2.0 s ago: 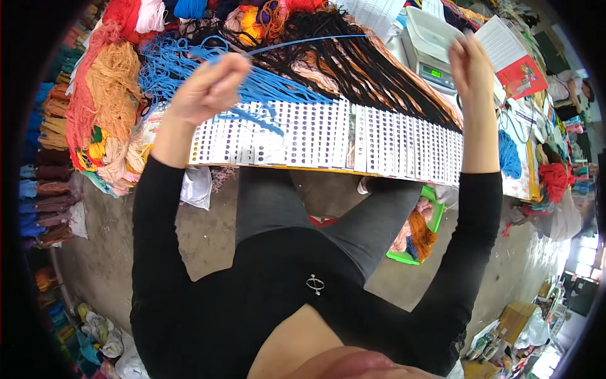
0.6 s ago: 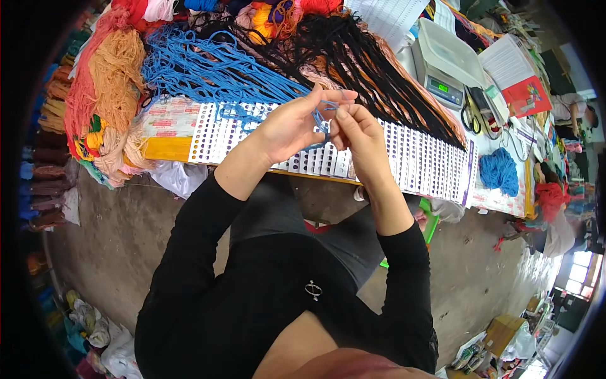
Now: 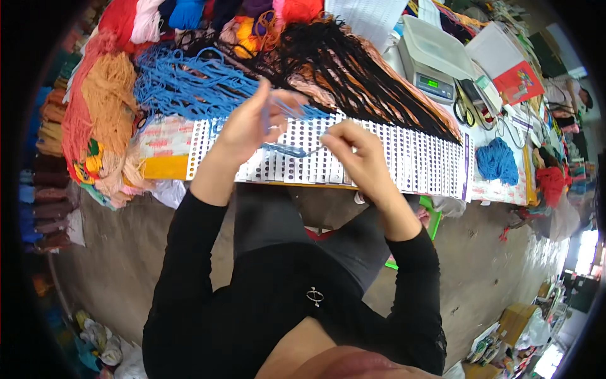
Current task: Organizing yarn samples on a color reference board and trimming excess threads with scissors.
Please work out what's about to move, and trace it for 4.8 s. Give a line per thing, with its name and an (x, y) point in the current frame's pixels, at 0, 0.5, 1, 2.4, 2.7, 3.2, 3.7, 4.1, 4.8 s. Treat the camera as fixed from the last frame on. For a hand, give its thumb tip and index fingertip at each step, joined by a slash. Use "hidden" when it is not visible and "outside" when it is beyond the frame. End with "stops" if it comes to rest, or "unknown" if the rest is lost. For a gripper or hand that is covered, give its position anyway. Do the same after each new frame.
blue yarn strand bunch: (289, 150) (333, 79) (225, 88) (391, 134) (321, 115) (220, 85) (311, 126) (335, 131) (330, 149)
left hand: (261, 79)/(294, 99) (113, 103)/(120, 95) (205, 54)/(228, 48) (315, 73)/(327, 73) (305, 93)/(308, 97) (212, 47)/(220, 45) (325, 92)/(344, 100) (340, 89)/(360, 105) (322, 78)/(347, 96)
right hand: (333, 137)/(334, 137) (524, 147)/(522, 142) (458, 109)/(453, 104) (349, 117)/(352, 118) (335, 128)/(343, 122) (334, 126)/(343, 118) (329, 123)/(333, 117) (361, 122)/(354, 127) (361, 127)/(354, 136)

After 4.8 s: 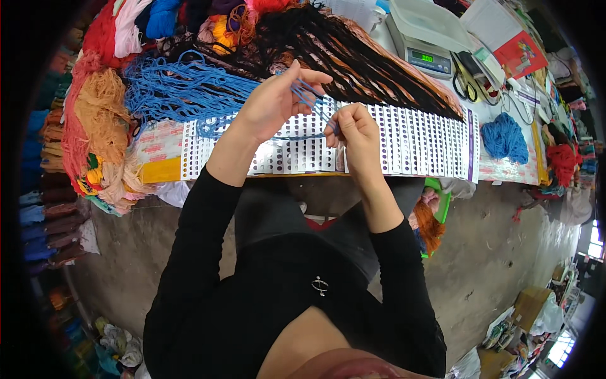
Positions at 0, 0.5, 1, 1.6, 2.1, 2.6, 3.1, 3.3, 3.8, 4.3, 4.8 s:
blue yarn strand bunch: (312, 135) (312, 138) (312, 137) (327, 106) (456, 137) (415, 124) (415, 126) (414, 127) (399, 124) (400, 123) (407, 128)
left hand: (295, 62)/(326, 78) (297, 61)/(329, 80) (293, 61)/(331, 81) (216, 65)/(234, 86) (93, 103)/(101, 93) (330, 96)/(341, 111) (348, 103)/(349, 108) (343, 98)/(343, 103) (318, 58)/(338, 56) (331, 86)/(329, 88) (341, 106)/(344, 112)
right hand: (345, 109)/(338, 119) (330, 115)/(326, 124) (335, 113)/(330, 121) (457, 94)/(445, 86) (553, 131)/(550, 127) (354, 105)/(354, 109) (354, 104)/(352, 108) (353, 105)/(359, 104) (352, 107)/(359, 100) (356, 107)/(363, 95) (357, 106)/(359, 103)

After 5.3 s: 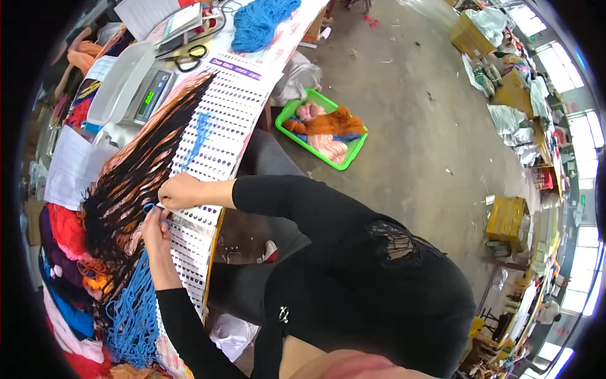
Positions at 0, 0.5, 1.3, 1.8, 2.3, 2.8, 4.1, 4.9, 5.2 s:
blue yarn strand bunch: (196, 147) (190, 159) (178, 171) (153, 215) (134, 249) (121, 254) (116, 269) stops
left hand: (156, 207)/(158, 205) (165, 208)/(170, 210) (122, 251)/(130, 244) (137, 230)/(142, 228) (115, 285)/(111, 276) (90, 299)/(93, 296) (119, 306)/(115, 281) (117, 184)/(137, 158) (150, 200)/(167, 184)
right hand: (167, 201)/(167, 201) (170, 204)/(164, 193) (167, 200)/(165, 195) (168, 213)/(163, 202) (169, 212)/(164, 201) (168, 211)/(162, 212) (198, 100)/(203, 105) unknown

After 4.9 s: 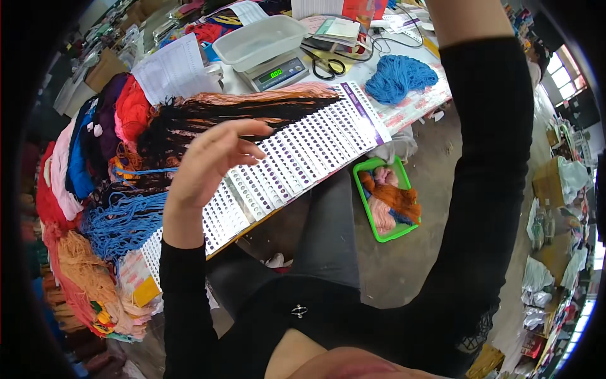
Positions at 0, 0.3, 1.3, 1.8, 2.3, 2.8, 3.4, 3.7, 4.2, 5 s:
blue yarn skein: (400, 78) (400, 78) (482, 109) (479, 289) (480, 282) (482, 237) (493, 175) (512, 175) (533, 162) (508, 175)
left hand: (232, 132)/(259, 125) (243, 163)/(262, 161) (281, 142)/(295, 146) (520, 264)/(521, 247) (510, 296)/(512, 286) (569, 160)/(578, 143) (522, 153)/(522, 138) (543, 208)/(552, 199) (491, 172)/(486, 164) (470, 134)/(480, 121)

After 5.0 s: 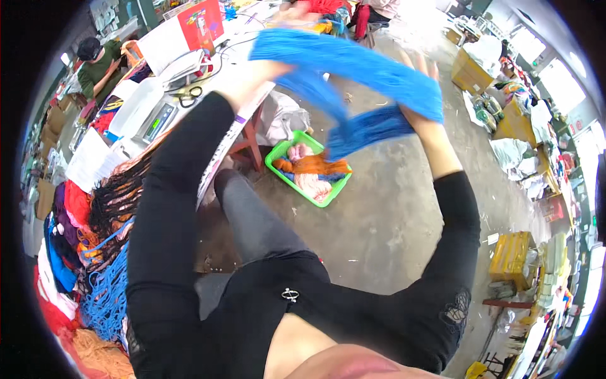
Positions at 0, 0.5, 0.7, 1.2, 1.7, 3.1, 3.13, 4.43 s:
blue yarn skein: (350, 66) (330, 54) (316, 87) (315, 136) (274, 155) (246, 206) (246, 203) (249, 214)
black-handled scissors: (186, 97) (186, 97) (186, 97) (186, 97) (186, 97) (187, 100) (189, 97) (265, 218)
thin blue tie thread: hidden hidden hidden hidden (259, 139) (173, 160) stops
left hand: (286, 64)/(290, 50) (270, 53)/(270, 39) (246, 61)/(246, 45) (325, 163)/(324, 147) (233, 139)/(238, 139) (234, 225)/(252, 219) (233, 222)/(252, 218) (239, 222)/(239, 242)
right hand: (408, 81)/(407, 66) (390, 61)/(388, 44) (408, 90)/(410, 73) (347, 132)/(338, 96) (314, 112)/(279, 101) (193, 105)/(192, 96) (195, 103)/(194, 94) (277, 230)/(272, 233)

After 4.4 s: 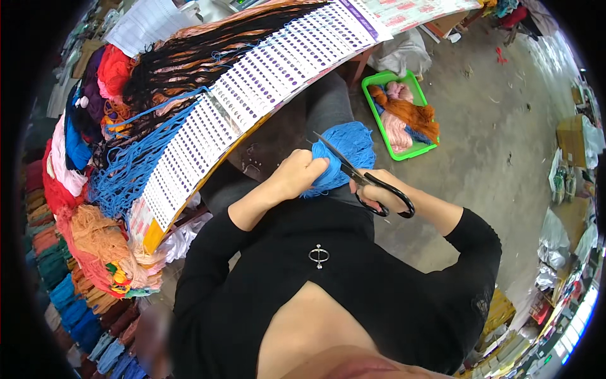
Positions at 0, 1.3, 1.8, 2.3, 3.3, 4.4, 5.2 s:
blue yarn skein: (341, 154) (338, 177) (236, 185) (239, 191) (237, 182) (243, 174) (240, 174)
black-handled scissors: (365, 180) (428, 167) (412, 197) (401, 208) (414, 205) (378, 202) (358, 173)
left hand: (326, 160)/(312, 178) (275, 175)/(287, 180) (64, 271)/(65, 269) (63, 263)/(66, 264) (73, 228)/(77, 232) (116, 202)/(118, 191) (120, 207)/(122, 198)
right hand: (366, 194)/(356, 191) (410, 172)/(408, 165) (398, 187)/(403, 177) (389, 202)/(391, 192) (402, 192)/(406, 189) (371, 186)/(373, 182) (357, 179)/(356, 174)

